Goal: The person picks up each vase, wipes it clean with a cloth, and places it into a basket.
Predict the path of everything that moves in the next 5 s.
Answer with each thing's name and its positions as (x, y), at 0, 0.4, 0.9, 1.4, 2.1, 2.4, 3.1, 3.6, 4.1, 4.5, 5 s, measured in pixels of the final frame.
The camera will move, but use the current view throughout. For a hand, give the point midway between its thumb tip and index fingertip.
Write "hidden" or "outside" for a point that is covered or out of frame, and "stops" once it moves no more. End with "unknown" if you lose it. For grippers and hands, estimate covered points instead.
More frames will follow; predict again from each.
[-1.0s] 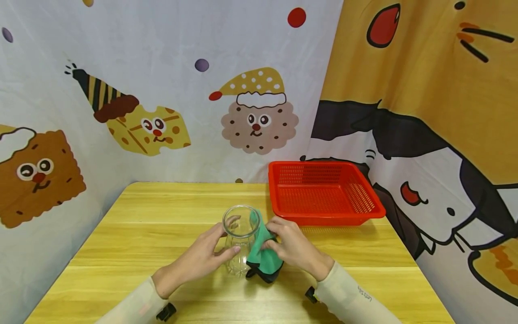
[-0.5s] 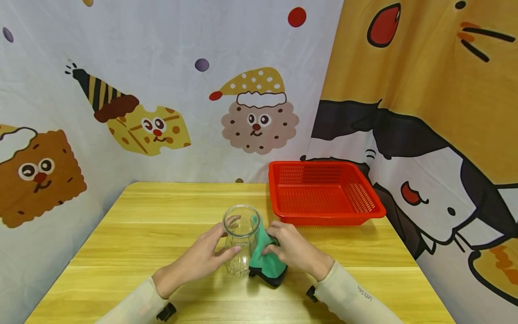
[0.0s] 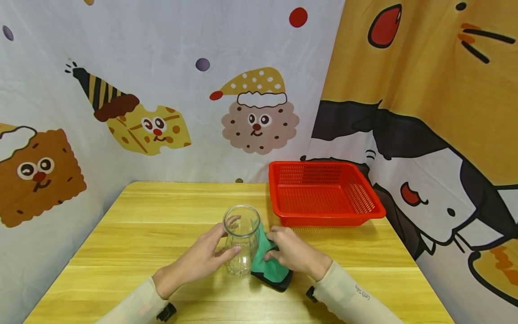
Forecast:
green cloth with black trim: (270, 260) (271, 262) (271, 262) (271, 262) (270, 262) (269, 261) (265, 253) (263, 246) (269, 241) (278, 237) (282, 237)
right hand: (265, 256) (266, 258) (266, 258) (266, 259) (267, 258) (263, 254) (260, 244) (260, 237) (268, 233) (279, 230) (286, 231)

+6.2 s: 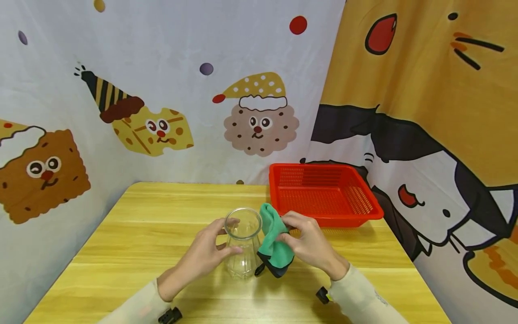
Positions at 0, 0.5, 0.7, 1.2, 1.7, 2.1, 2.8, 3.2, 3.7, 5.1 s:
green cloth with black trim: (275, 240) (266, 241) (265, 241) (262, 243) (262, 244) (263, 247) (267, 253) (270, 258) (272, 262) (272, 263)
right hand: (275, 235) (264, 234) (262, 234) (259, 236) (258, 239) (258, 241) (262, 254) (263, 259) stops

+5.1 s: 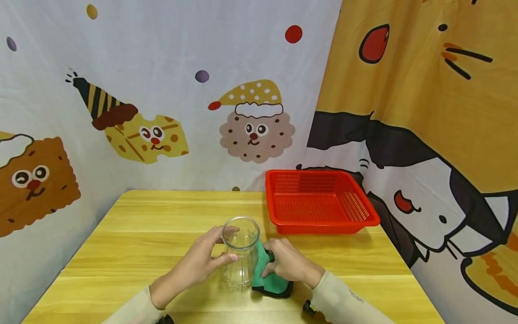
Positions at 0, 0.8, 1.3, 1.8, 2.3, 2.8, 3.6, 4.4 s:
green cloth with black trim: (270, 272) (271, 271) (269, 268) (267, 263) (266, 257) (265, 255) (264, 256) (265, 261)
right hand: (261, 271) (264, 270) (259, 260) (258, 253) (257, 250) (258, 247) (257, 248) (257, 254)

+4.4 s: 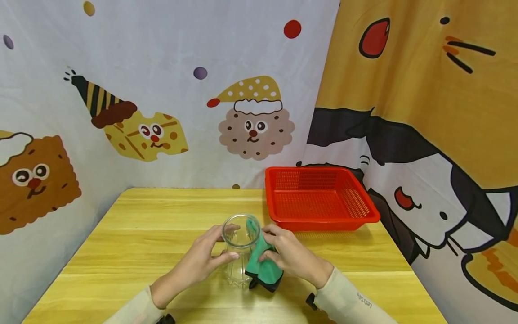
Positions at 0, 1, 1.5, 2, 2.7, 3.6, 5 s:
green cloth with black trim: (265, 258) (268, 267) (269, 271) (270, 271) (269, 270) (268, 269) (263, 256)
right hand: (256, 251) (263, 268) (263, 268) (260, 267) (261, 267) (261, 263) (257, 249)

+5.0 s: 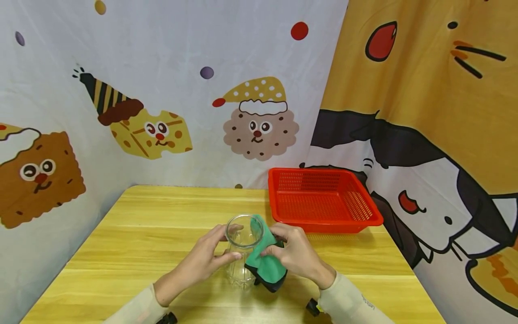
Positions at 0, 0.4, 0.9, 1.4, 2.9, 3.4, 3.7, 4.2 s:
green cloth with black trim: (266, 257) (266, 255) (265, 255) (264, 255) (269, 267) (271, 271) stops
right hand: (260, 249) (261, 246) (260, 244) (259, 246) (268, 266) (271, 270) (268, 271) (266, 270)

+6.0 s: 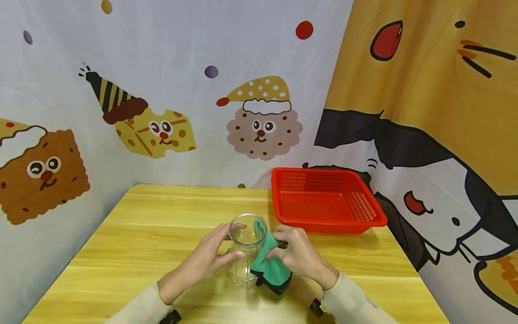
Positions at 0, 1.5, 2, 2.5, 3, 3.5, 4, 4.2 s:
green cloth with black trim: (271, 260) (271, 248) (278, 246) (284, 244) (286, 245) (280, 247) (274, 249) (272, 250)
right hand: (265, 256) (269, 241) (276, 240) (284, 238) (286, 241) (278, 244) (271, 242) (269, 241)

